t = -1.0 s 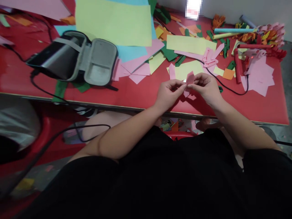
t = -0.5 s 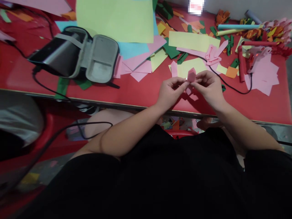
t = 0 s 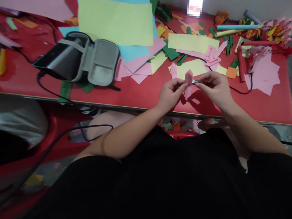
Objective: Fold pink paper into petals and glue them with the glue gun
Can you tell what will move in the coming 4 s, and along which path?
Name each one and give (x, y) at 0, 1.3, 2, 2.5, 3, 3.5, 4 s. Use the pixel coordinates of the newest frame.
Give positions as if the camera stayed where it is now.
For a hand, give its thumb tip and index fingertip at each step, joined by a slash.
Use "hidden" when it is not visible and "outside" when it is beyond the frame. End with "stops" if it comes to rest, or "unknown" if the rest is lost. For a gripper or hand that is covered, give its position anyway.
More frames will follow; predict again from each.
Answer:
pink glue gun: (257, 57) (257, 57) (257, 57) (257, 57) (257, 57) (265, 53) (286, 37)
folded pink paper petal: (188, 83) (165, 68) stops
layered pink paper petal: hidden (185, 82) (181, 83) (187, 83) (188, 83) (183, 80) (178, 74)
pink paper petal piece: hidden hidden (210, 55) (212, 52) (212, 53) (200, 77) (200, 77)
left hand: (188, 83)/(187, 87) (189, 85)/(187, 84) (182, 81)/(179, 67) (188, 84)/(187, 75) (189, 85)/(187, 79) (179, 80)/(181, 75) (179, 79)/(176, 70)
right hand: (192, 84)/(198, 83) (186, 86)/(188, 76) (208, 61)/(211, 51) (208, 56)/(215, 47) (213, 58)/(212, 53) (258, 55)/(262, 58) (231, 56)/(237, 49)

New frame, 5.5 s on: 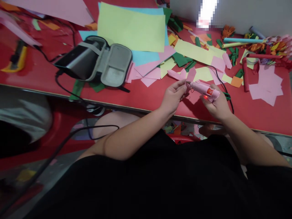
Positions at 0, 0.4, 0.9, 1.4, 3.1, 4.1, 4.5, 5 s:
pink glue gun: (204, 90) (206, 90) (206, 90) (205, 90) (267, 66) (262, 69) stops
layered pink paper petal: (190, 78) (189, 78) (189, 79) (188, 79) (186, 80) (191, 84) (193, 83) (194, 84)
left hand: (187, 85)/(188, 80) (187, 85)/(187, 79) (186, 86)/(186, 80) (186, 85)/(186, 79) (187, 88)/(183, 84) (192, 90)/(187, 89) (194, 91)/(192, 91) (196, 89)/(195, 90)
right hand: (198, 96)/(201, 93) (199, 96)/(202, 95) (200, 96)/(204, 96) (199, 97)/(200, 91) (258, 64)/(254, 69) (203, 85)/(212, 83) (210, 82)/(208, 82) (208, 83)/(205, 79)

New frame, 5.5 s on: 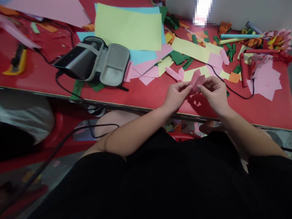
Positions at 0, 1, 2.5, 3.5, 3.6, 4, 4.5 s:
pink glue gun: (257, 63) (257, 63) (257, 63) (257, 63) (257, 63) (265, 60) (282, 56)
layered pink paper petal: (194, 80) (199, 82) (198, 84) (184, 79) (187, 84) (190, 80) (186, 78)
pink paper petal piece: (224, 57) (224, 57) (224, 57) (225, 57) (221, 57) (210, 74) (210, 74)
left hand: (194, 84)/(195, 84) (194, 89)/(197, 86) (196, 91)/(195, 89) (187, 73)/(183, 79) (190, 79)/(186, 82) (191, 87)/(188, 82) (191, 84)/(186, 88)
right hand: (194, 85)/(202, 86) (195, 85)/(205, 85) (194, 88)/(202, 84) (223, 63)/(225, 60) (223, 63)/(225, 59) (252, 63)/(256, 69) (265, 61)/(266, 66)

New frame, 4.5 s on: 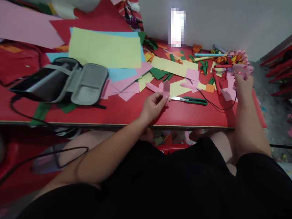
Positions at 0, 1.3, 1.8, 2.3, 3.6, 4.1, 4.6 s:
pink glue gun: (242, 70) (181, 96) (182, 95) (181, 97) hidden (183, 96) (203, 87)
right hand: (232, 73)/(234, 77) (178, 102)/(177, 101) stops

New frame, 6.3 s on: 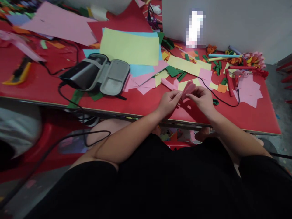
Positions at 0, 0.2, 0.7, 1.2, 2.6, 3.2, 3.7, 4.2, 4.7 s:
folded pink paper petal: (167, 84) (167, 84) (167, 84) (167, 84) (167, 84) (175, 87) (185, 90) (193, 96) (199, 103)
layered pink paper petal: (186, 90) (188, 90) (189, 90) (186, 95) (182, 97) (191, 101) (190, 105) (193, 111) (193, 111)
left hand: (185, 93)/(185, 98) (188, 97)/(187, 96) (188, 97)/(188, 97) (185, 95)/(185, 97) (183, 92)/(179, 98) (172, 92)/(178, 83) (185, 90)/(183, 91) (191, 94)/(190, 94) (195, 107)/(194, 105)
right hand: (185, 95)/(190, 95) (185, 94)/(192, 95) (188, 92)/(192, 90) (184, 95)/(188, 95) (175, 103)/(182, 104) (193, 106)/(193, 100) (188, 102)/(191, 98) (193, 100)/(196, 97) (201, 103)/(198, 106)

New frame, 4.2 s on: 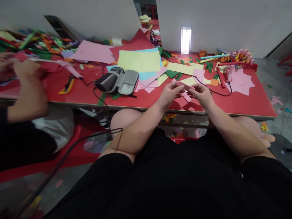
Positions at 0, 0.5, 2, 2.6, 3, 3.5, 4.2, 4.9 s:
folded pink paper petal: (186, 87) (189, 89) (190, 91) (191, 92) (190, 91) (189, 91) (190, 93) (190, 95)
left hand: (184, 86)/(184, 86) (187, 93)/(186, 92) (187, 92)/(187, 92) (188, 90)/(187, 90) (188, 92)/(188, 92) (187, 91)/(185, 91) (189, 94)/(187, 94) (189, 97)/(189, 98)
right hand: (186, 90)/(190, 89) (192, 91)/(190, 93) (191, 93)/(193, 95) (192, 90)/(196, 92) (191, 93)/(189, 91) (193, 91)/(191, 92) (190, 94)/(191, 94) (190, 97)/(190, 98)

